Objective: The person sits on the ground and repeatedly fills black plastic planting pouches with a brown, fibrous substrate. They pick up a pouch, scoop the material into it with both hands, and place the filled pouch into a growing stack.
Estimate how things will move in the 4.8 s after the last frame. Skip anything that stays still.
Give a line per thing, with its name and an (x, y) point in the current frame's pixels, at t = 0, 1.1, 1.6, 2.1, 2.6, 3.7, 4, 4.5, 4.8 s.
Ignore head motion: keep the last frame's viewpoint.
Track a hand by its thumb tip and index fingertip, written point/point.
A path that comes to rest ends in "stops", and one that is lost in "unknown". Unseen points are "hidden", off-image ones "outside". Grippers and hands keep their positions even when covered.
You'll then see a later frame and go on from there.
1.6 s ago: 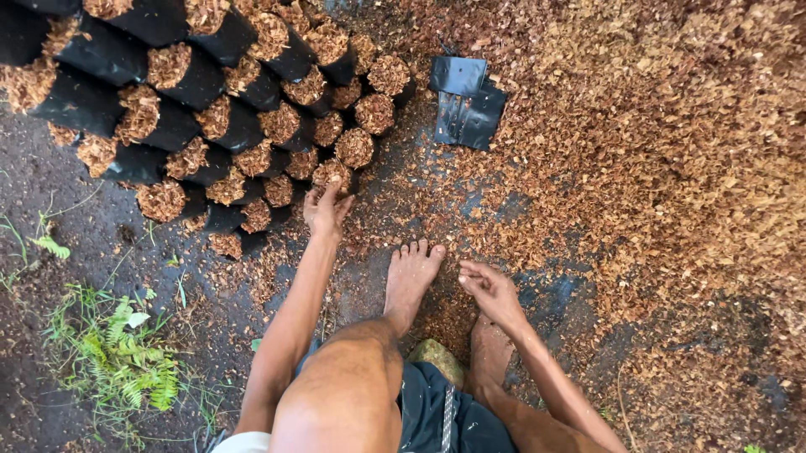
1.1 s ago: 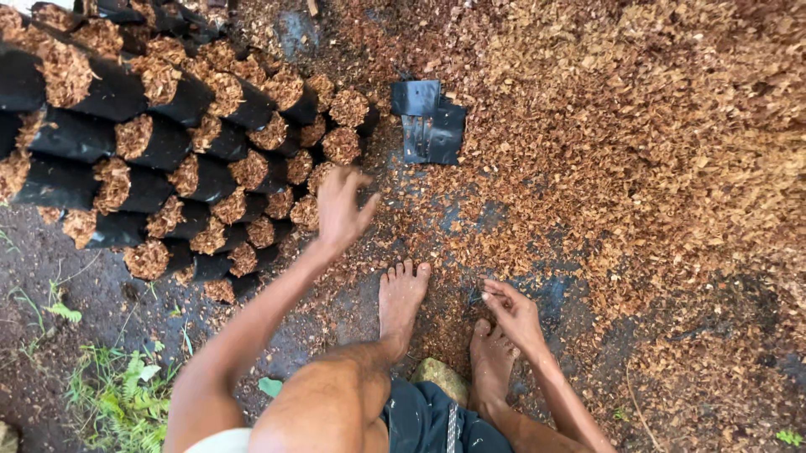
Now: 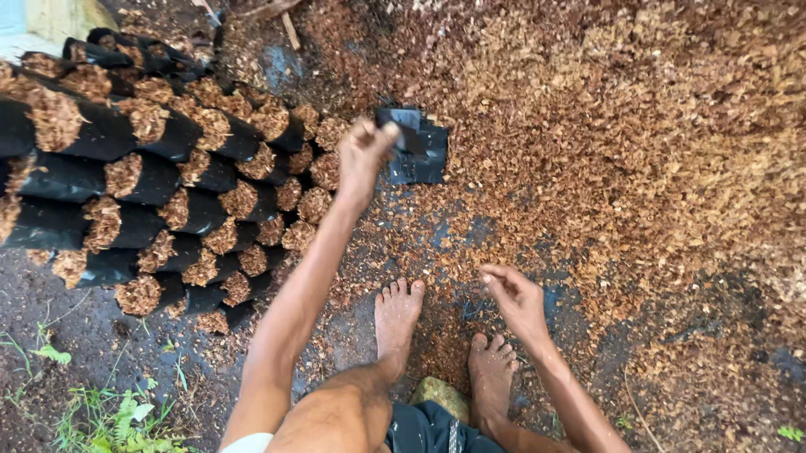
black plastic planting pouch: (403, 133) (476, 291) (485, 278) (498, 276) (499, 276) (503, 236) (498, 257) (488, 259) (423, 204)
left hand: (397, 127)/(386, 140) (469, 296)/(462, 289) (464, 287)/(470, 281) (465, 287)/(487, 286) (480, 291)/(498, 275) (492, 251)/(503, 224) (484, 263)/(503, 241) (479, 263)/(501, 234) (419, 237)/(433, 200)
right hand: (488, 281)/(485, 269) (491, 300)/(491, 288) (497, 291)/(501, 283) (500, 298)/(508, 274) (484, 294)/(484, 290) (551, 250)/(567, 224) (542, 238)/(519, 235) (506, 276)/(488, 258) (458, 271)/(447, 253)

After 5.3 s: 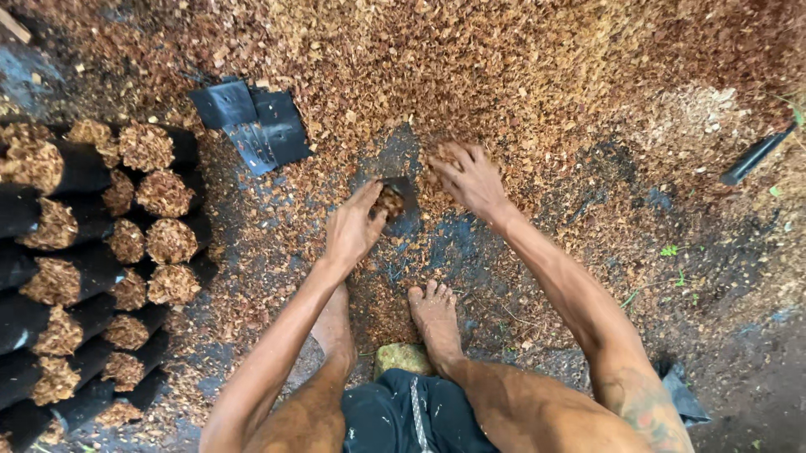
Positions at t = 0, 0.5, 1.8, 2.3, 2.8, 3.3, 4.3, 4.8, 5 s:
black plastic planting pouch: (390, 201) (403, 204) (397, 204) (393, 205) (385, 207) (377, 203) (377, 199) (373, 200) (383, 201)
left hand: (382, 218)/(383, 186) (398, 218)/(406, 200) (402, 232)/(400, 227) (375, 214)/(389, 195) (369, 219)/(383, 193) (387, 219)/(384, 200) (367, 201)/(368, 183) (375, 207)/(368, 200) (377, 202)/(383, 200)
right hand: (443, 177)/(428, 160) (440, 189)/(418, 186) (464, 187)/(493, 174) (418, 217)/(416, 193) (396, 220)/(387, 210) (429, 187)/(388, 155) (385, 201)/(391, 177) (385, 200)/(383, 191) (385, 202)/(382, 192)

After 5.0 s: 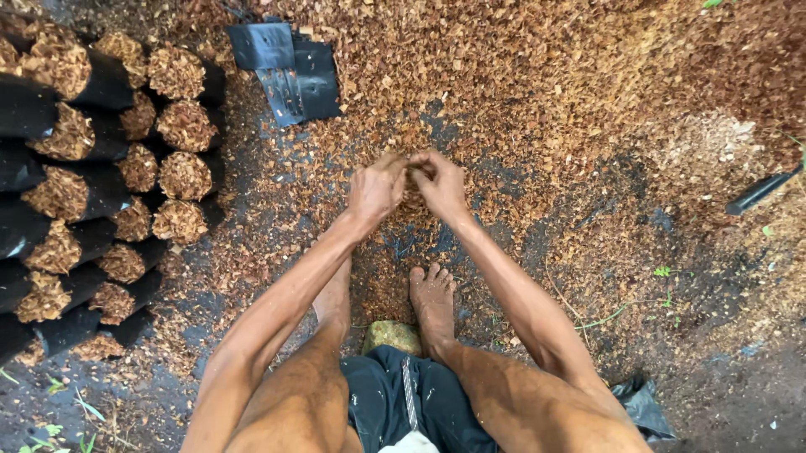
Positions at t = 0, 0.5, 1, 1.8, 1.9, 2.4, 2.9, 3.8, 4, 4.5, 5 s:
black plastic planting pouch: (408, 174) (414, 166) (414, 167) (414, 169) (413, 170) (411, 174) (302, 247) (169, 258) stops
black plastic planting pouch: hidden hidden hidden hidden hidden hidden hidden (266, 52) (266, 52) (271, 41) (421, 176)
flat black plastic pouch strip: hidden hidden hidden hidden hidden hidden hidden hidden hidden (244, 43) (384, 160)
left hand: (403, 173)/(408, 173) (402, 166)/(405, 163) (394, 155)/(402, 151) (397, 183)/(391, 200) (399, 188)/(394, 202) (402, 174)/(396, 161) (292, 254)/(276, 238) (154, 280)/(190, 283) (268, 196)/(261, 209) (275, 54)/(267, 60) (373, 160)/(364, 160)
right hand: (410, 176)/(408, 164) (409, 171)/(408, 158) (408, 161)/(413, 148) (442, 177)/(437, 155) (424, 191)/(416, 163) (423, 177)/(428, 155) (359, 275)/(347, 233) (411, 255)/(409, 231) (425, 244)/(423, 223) (445, 229)/(445, 215) (438, 188)/(443, 172)

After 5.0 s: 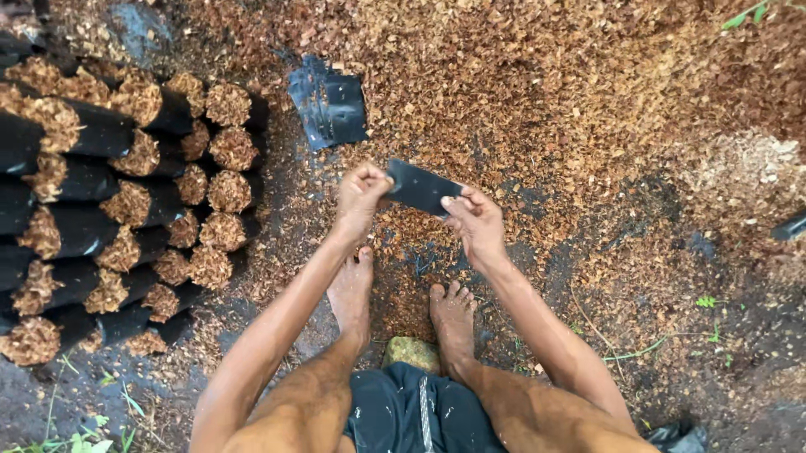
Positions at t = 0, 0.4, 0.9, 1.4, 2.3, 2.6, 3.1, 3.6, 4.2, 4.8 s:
black plastic planting pouch: (436, 194) (442, 202) (432, 183) (392, 228) (477, 240) (472, 238) (472, 234) (471, 223) (373, 170) (415, 187)
flat black plastic pouch strip: (403, 180) (414, 204) (350, 184) (346, 78) stops
left hand: (391, 178)/(383, 178) (410, 207)/(400, 187) (347, 178)/(336, 180) (395, 229)/(379, 228) (458, 243)/(455, 238) (455, 245)/(452, 246) (445, 246)/(463, 234) (459, 251)/(474, 233) (357, 194)/(372, 177) (419, 210)/(427, 182)
right hand: (452, 205)/(457, 191) (451, 206)/(461, 186) (415, 190)/(416, 179) (389, 252)/(396, 218) (473, 247)/(478, 230) (477, 247)/(477, 236) (478, 250)/(483, 234) (466, 250)/(462, 245) (409, 238)/(394, 220) (470, 176)/(471, 158)

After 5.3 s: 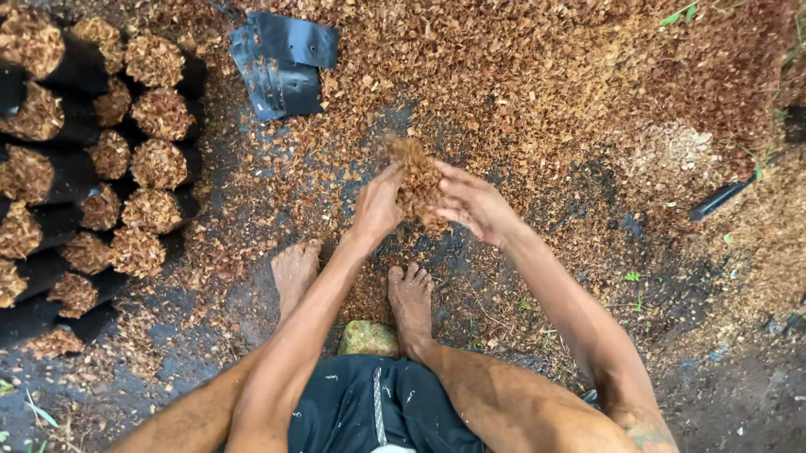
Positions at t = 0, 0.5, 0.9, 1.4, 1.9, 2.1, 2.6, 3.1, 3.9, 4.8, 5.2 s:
black plastic planting pouch: (405, 189) (403, 183) (405, 182) (407, 189) (399, 185) (400, 179) (402, 178) (394, 179) (388, 184) (390, 181) (379, 182)
left hand: (393, 206)/(405, 180) (388, 199)/(401, 180) (391, 195)/(397, 175) (394, 200)/(406, 178) (384, 193)/(401, 174) (390, 185)/(404, 171) (413, 193)/(402, 187) (376, 192)/(385, 169) (371, 196)/(391, 168) (372, 183)/(374, 178) (366, 173)/(367, 174)
right hand: (446, 189)/(437, 168) (466, 137)/(459, 125) (414, 198)/(427, 166) (434, 186)/(428, 174) (401, 195)/(395, 196) (412, 182)/(405, 179) (512, 151)/(514, 144) (406, 213)/(432, 174) (389, 194)/(383, 192) (420, 207)/(413, 189) (382, 193)/(376, 188)

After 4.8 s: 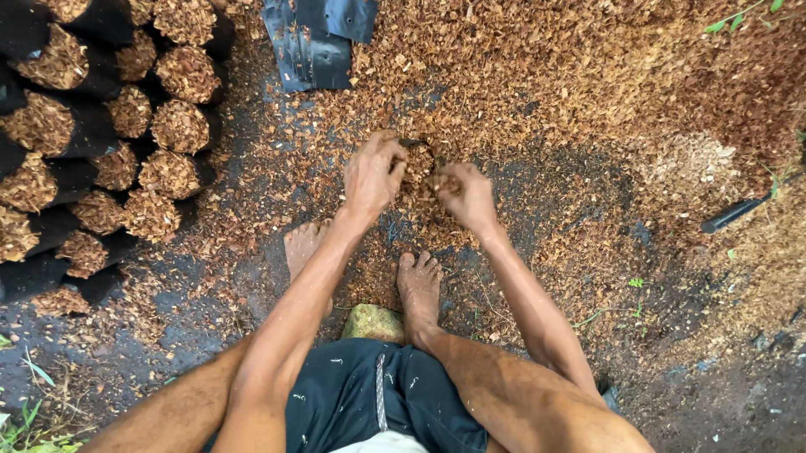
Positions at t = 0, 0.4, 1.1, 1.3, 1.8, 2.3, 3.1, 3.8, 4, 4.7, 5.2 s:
black plastic planting pouch: (417, 165) (405, 165) (421, 162) (416, 162) (426, 157) (422, 164) (412, 166) (410, 167) (412, 173) (142, 291) (134, 263)
left hand: (401, 165)/(403, 161) (393, 154)/(394, 156) (410, 177)/(409, 191) (410, 182)/(413, 201) (415, 151)/(419, 148) (409, 176)/(409, 143) (413, 184)/(417, 193) (410, 181)/(392, 163) (415, 179)/(397, 160) (135, 309)/(128, 291) (134, 270)/(133, 277)
right hand: (443, 194)/(437, 176) (406, 177)/(401, 171) (419, 175)/(434, 138) (417, 187)/(425, 147) (424, 157)/(429, 144) (441, 192)/(438, 165) (426, 183)/(418, 181) (416, 176)/(424, 142) (416, 178)/(425, 149) (398, 254)/(383, 227) (383, 259)/(371, 236)

